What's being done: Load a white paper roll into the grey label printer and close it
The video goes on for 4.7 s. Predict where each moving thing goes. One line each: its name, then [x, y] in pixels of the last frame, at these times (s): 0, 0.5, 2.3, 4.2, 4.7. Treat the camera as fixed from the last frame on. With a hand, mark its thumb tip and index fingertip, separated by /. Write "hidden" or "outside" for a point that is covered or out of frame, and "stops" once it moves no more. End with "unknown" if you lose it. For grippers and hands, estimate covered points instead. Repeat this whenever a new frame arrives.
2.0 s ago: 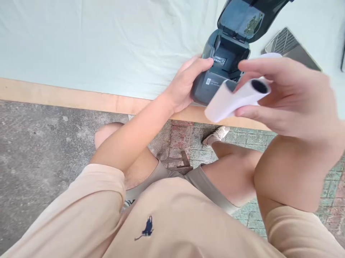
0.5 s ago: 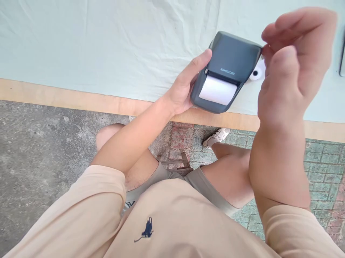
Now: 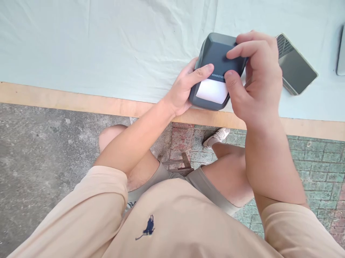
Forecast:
thin white paper roll with wide black core: [212, 90] [214, 90] [318, 60] [295, 83] [295, 83]
thick white paper roll with narrow core: [249, 76] [249, 76] [249, 76] hidden [280, 46]
left hand: [214, 63]/[214, 65] [198, 66]/[201, 67] [208, 58]/[214, 69] [214, 63]/[217, 62] [215, 63]/[218, 61]
right hand: [230, 76]/[226, 58] [227, 87]/[231, 61] [309, 75]/[333, 50] unknown

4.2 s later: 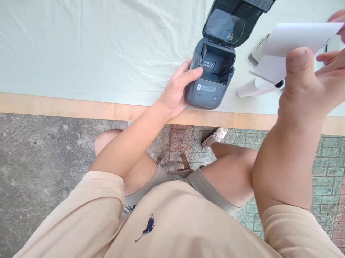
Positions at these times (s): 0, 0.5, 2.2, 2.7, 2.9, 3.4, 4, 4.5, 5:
grey label printer: [211, 73] [211, 74] [214, 75] [210, 73] [212, 72] [211, 76] [213, 81] [211, 84] [210, 73]
thick white paper roll with narrow core: hidden [251, 51] [211, 93] [204, 90] [208, 92] [213, 67] [216, 87] [229, 74] [312, 35]
left hand: [202, 66]/[206, 65] [203, 66]/[206, 64] [203, 68]/[209, 63] [189, 61]/[202, 66] [190, 63]/[201, 63] [197, 61]/[206, 65] [207, 79]/[216, 67] [208, 74]/[216, 69] [196, 59]/[207, 68]

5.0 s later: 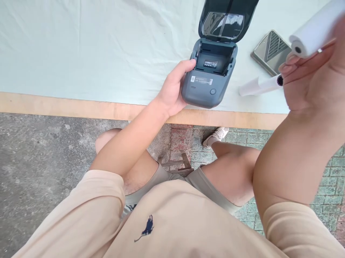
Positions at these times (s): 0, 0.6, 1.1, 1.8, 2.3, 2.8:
grey label printer: [210, 72] [210, 72] [210, 71] [209, 76] [205, 74] [211, 82]
thin white paper roll with wide black core: [262, 86] [262, 86] [268, 84] [223, 76] [205, 74] [210, 82]
thick white paper roll with narrow core: [317, 30] [258, 67] [256, 69] stops
left hand: [196, 57]/[208, 66] [195, 58]/[205, 66] [195, 60]/[208, 66] [208, 74]/[210, 60] [199, 62]/[203, 65] [194, 78]/[204, 68]
right hand: [336, 20]/[325, 10] [280, 61]/[274, 52] [267, 95]/[284, 71] [222, 85]/[224, 57] [216, 84]/[216, 70] [250, 136]/[265, 101]

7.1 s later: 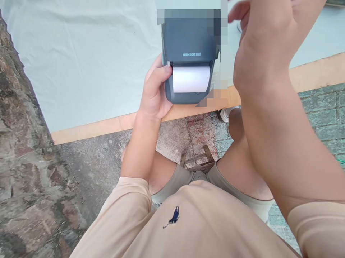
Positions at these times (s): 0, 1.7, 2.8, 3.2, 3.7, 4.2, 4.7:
grey label printer: [191, 57] [178, 56] [181, 56] [182, 56] [182, 56] [182, 60] [184, 60]
thin white paper roll with wide black core: [191, 79] [266, 16] [227, 45] stops
thick white paper roll with narrow core: hidden hidden [248, 14] [259, 8] [271, 5] [205, 20] [192, 46]
left hand: [166, 60]/[180, 53] [156, 55]/[178, 56] [158, 57]/[179, 51] [156, 58]/[178, 57] [157, 57]/[179, 56] [164, 59]/[178, 57] [166, 57]/[178, 56]

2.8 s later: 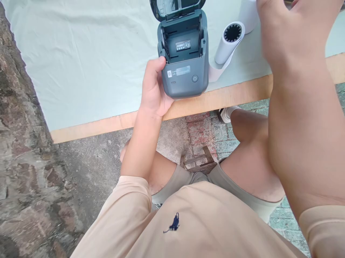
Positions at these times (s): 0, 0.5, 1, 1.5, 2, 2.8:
thick white paper roll with narrow core: [249, 14] [260, 9] [271, 6] [208, 17] [194, 44] [189, 79]
left hand: [160, 54]/[181, 49] [159, 55]/[180, 55] [160, 54]/[181, 54] [166, 56]/[180, 54] [168, 54]/[180, 54] [181, 71]/[181, 52]
right hand: outside [263, 15]/outside [253, 10]/outside [207, 26]/outside [195, 46]/[190, 38] outside/[198, 1]

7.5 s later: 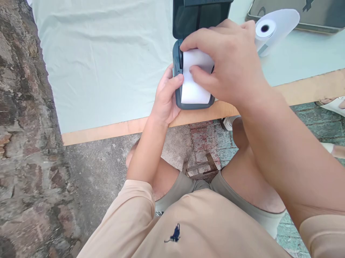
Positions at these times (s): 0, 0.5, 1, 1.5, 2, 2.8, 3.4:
grey label printer: [194, 72] [196, 72] [196, 72] [194, 70] [189, 65] [194, 71] [185, 66]
thin white paper roll with wide black core: [196, 70] [197, 77] [199, 96] [197, 92] [189, 80] [197, 73] [235, 66]
left hand: [182, 73]/[186, 62] [189, 86]/[185, 64] [188, 80]/[189, 63] [171, 65]/[188, 64] [163, 61]/[185, 67] [178, 71]/[187, 66] [165, 63]/[187, 63]
right hand: [197, 68]/[183, 52] [225, 12]/outside [199, 62]/[206, 31] [199, 55]/[201, 30] [200, 51]/[214, 17] [208, 69]/[195, 60] [234, 80]/[235, 53]

